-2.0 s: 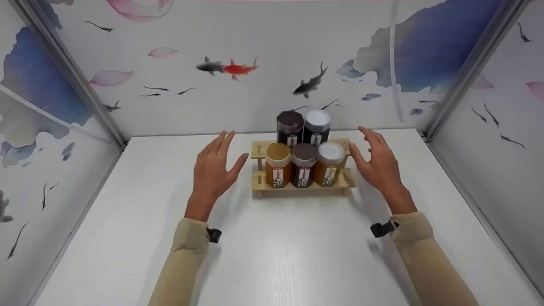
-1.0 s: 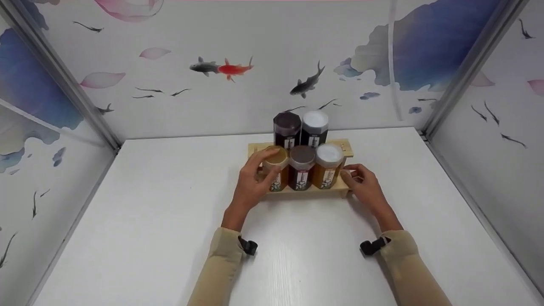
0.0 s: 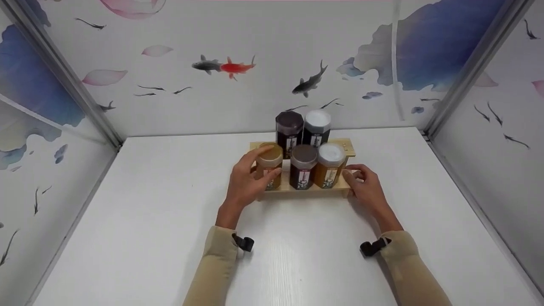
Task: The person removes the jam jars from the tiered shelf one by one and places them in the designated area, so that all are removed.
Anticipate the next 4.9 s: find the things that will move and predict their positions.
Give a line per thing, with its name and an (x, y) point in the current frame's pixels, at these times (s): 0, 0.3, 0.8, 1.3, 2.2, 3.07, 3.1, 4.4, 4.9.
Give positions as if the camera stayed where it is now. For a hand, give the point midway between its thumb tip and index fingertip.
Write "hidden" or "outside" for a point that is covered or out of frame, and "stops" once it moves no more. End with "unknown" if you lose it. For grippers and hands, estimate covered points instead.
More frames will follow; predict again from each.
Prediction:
orange jam jar with amber lid: (269, 167) (256, 161) (232, 155) stops
left hand: (280, 160) (266, 154) (242, 147) (237, 152) (238, 152) (236, 150) (236, 150) (304, 168) (303, 170)

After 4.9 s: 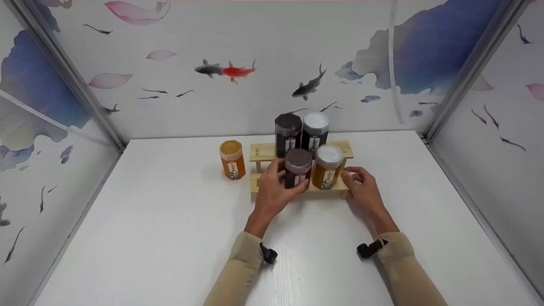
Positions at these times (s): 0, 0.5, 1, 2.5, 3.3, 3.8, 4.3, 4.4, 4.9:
dark red jam jar with brown lid: (298, 170) (284, 165) (238, 150) (208, 162) stops
left hand: (301, 171) (287, 164) (242, 149) (211, 160) (208, 157) (270, 154) (311, 170) (316, 172) (327, 172)

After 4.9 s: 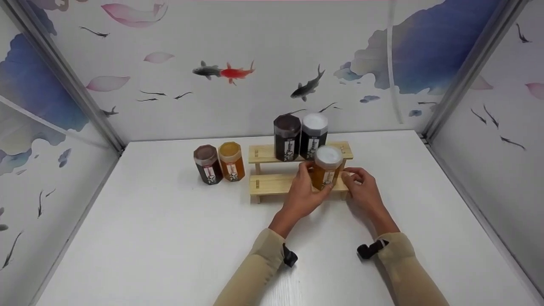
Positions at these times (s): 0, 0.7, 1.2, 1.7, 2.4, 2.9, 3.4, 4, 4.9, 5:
orange jam jar with white lid: (326, 167) (326, 167) (323, 172) (304, 175) (239, 158) (191, 153) (169, 161) (183, 170) stops
left hand: (327, 174) (328, 172) (325, 174) (306, 177) (243, 159) (197, 149) (176, 158) (188, 171) (184, 165) (181, 161)

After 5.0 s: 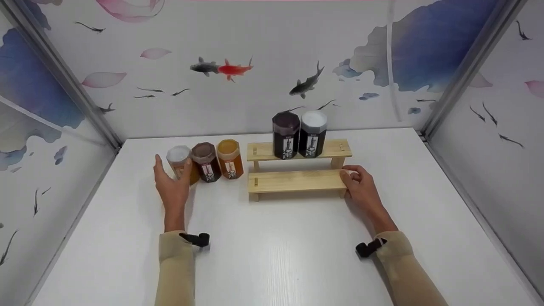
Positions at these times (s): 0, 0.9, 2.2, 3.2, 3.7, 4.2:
dark purple jam jar with dark lid: (286, 135) (286, 135) (283, 138) (260, 151) (229, 161) (232, 180)
left hand: (179, 158) (255, 142) (287, 141) (263, 154) (237, 163) (235, 180)

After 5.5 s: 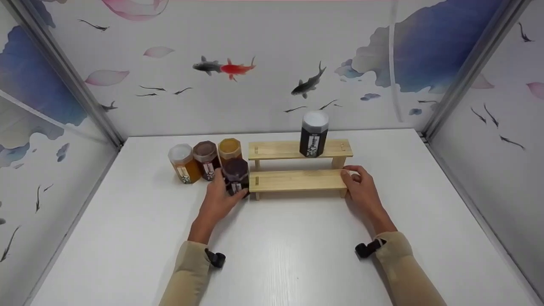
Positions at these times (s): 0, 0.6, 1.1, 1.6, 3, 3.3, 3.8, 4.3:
black jam jar with white lid: (314, 133) (314, 133) (314, 133) (314, 134) (239, 139) (216, 144) (197, 158) (207, 176)
left hand: (243, 179) (262, 158) (306, 149) (316, 137) (243, 144) (221, 147) (205, 161) (213, 179)

